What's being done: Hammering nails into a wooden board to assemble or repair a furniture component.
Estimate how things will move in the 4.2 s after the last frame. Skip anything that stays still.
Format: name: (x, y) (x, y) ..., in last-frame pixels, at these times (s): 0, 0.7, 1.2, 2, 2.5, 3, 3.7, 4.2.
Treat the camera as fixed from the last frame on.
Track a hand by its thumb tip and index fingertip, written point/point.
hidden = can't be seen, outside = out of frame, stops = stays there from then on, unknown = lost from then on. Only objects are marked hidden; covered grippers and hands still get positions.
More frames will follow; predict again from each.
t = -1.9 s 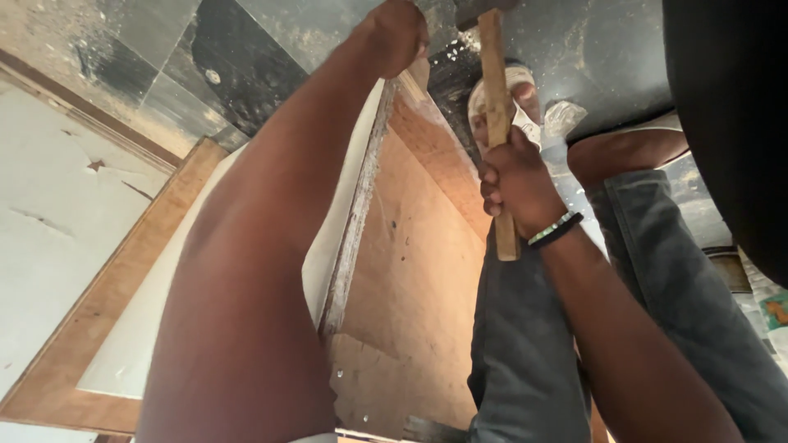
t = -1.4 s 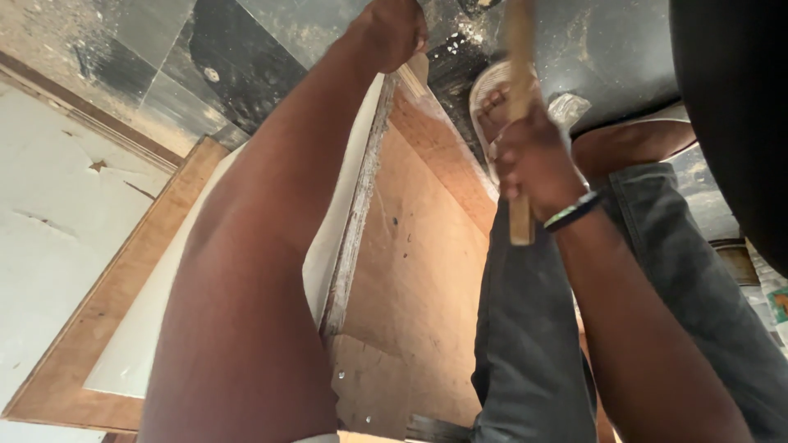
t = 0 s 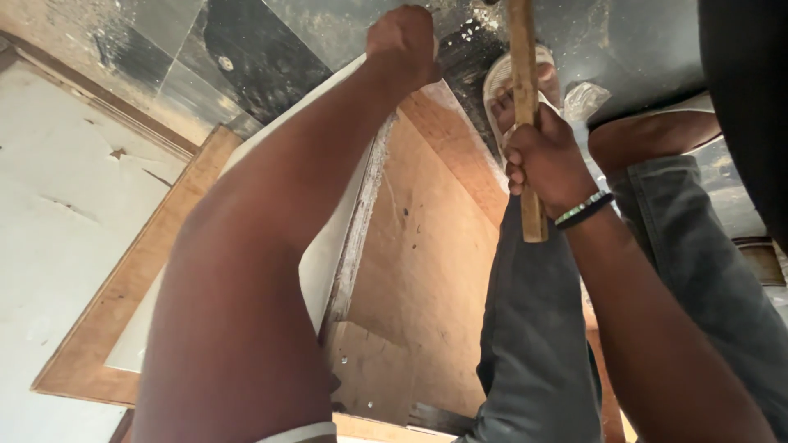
hammer with wooden handle: (526, 105) (477, 63) (506, 129) (536, 106) (551, 100) (512, 123) (508, 136) (572, 93)
left hand: (439, 73)/(420, 44) (439, 86)/(414, 46) (437, 91)/(412, 50) (444, 87)/(423, 55) stops
right hand: (514, 136)/(507, 122) (456, 86)/(462, 81) (493, 165)/(486, 148) (519, 129)/(515, 122) (526, 129)/(520, 125) (521, 138)/(515, 134) (520, 141)/(508, 160) (525, 125)/(515, 125)

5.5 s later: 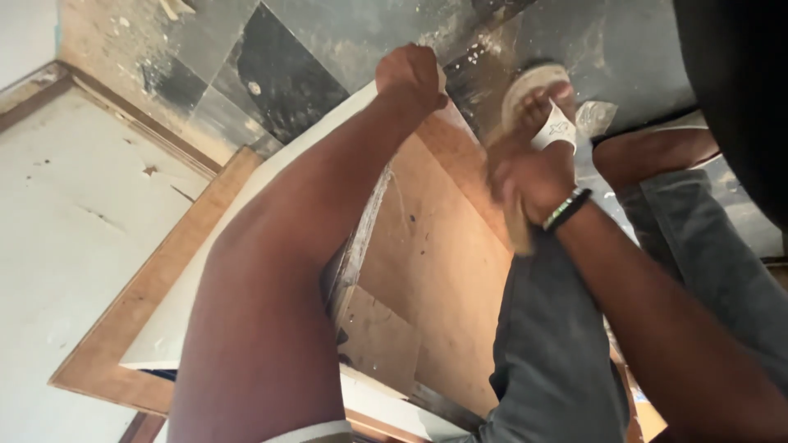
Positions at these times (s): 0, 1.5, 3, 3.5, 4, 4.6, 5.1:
hammer with wooden handle: (506, 138) (510, 134) (504, 141) (536, 110) (504, 136) (632, 235) (493, 160)
left hand: (441, 105)/(425, 78) (440, 109)/(427, 77) (388, 79)/(386, 84) (389, 78)/(389, 80) (397, 68)/(385, 71) (426, 100)/(428, 80) (430, 107)/(428, 75)
right hand: (503, 146)/(501, 147) (506, 137)/(497, 150) (488, 152)/(487, 157) (511, 137)/(508, 141) (507, 154)/(487, 164) (614, 249)/(605, 252) (486, 156)/(478, 171)

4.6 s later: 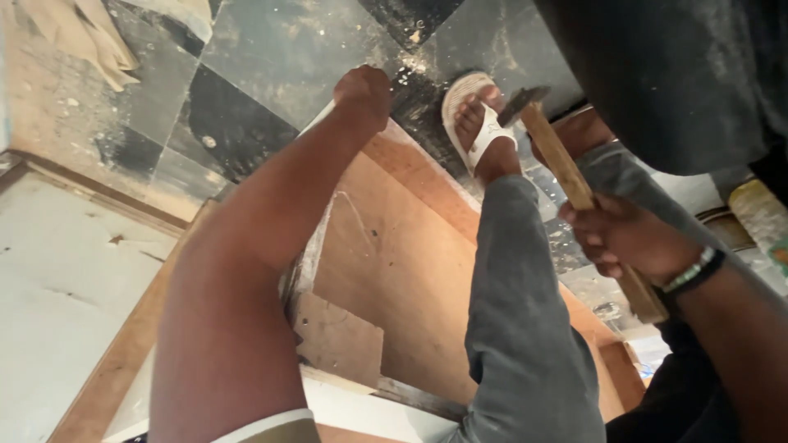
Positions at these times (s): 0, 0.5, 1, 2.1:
hammer with wooden handle: (581, 199) (446, 156) (435, 158) (619, 202)
right hand: (568, 215)/(562, 220) (439, 154)/(435, 169) (428, 155)/(422, 170) (616, 200)/(601, 215)

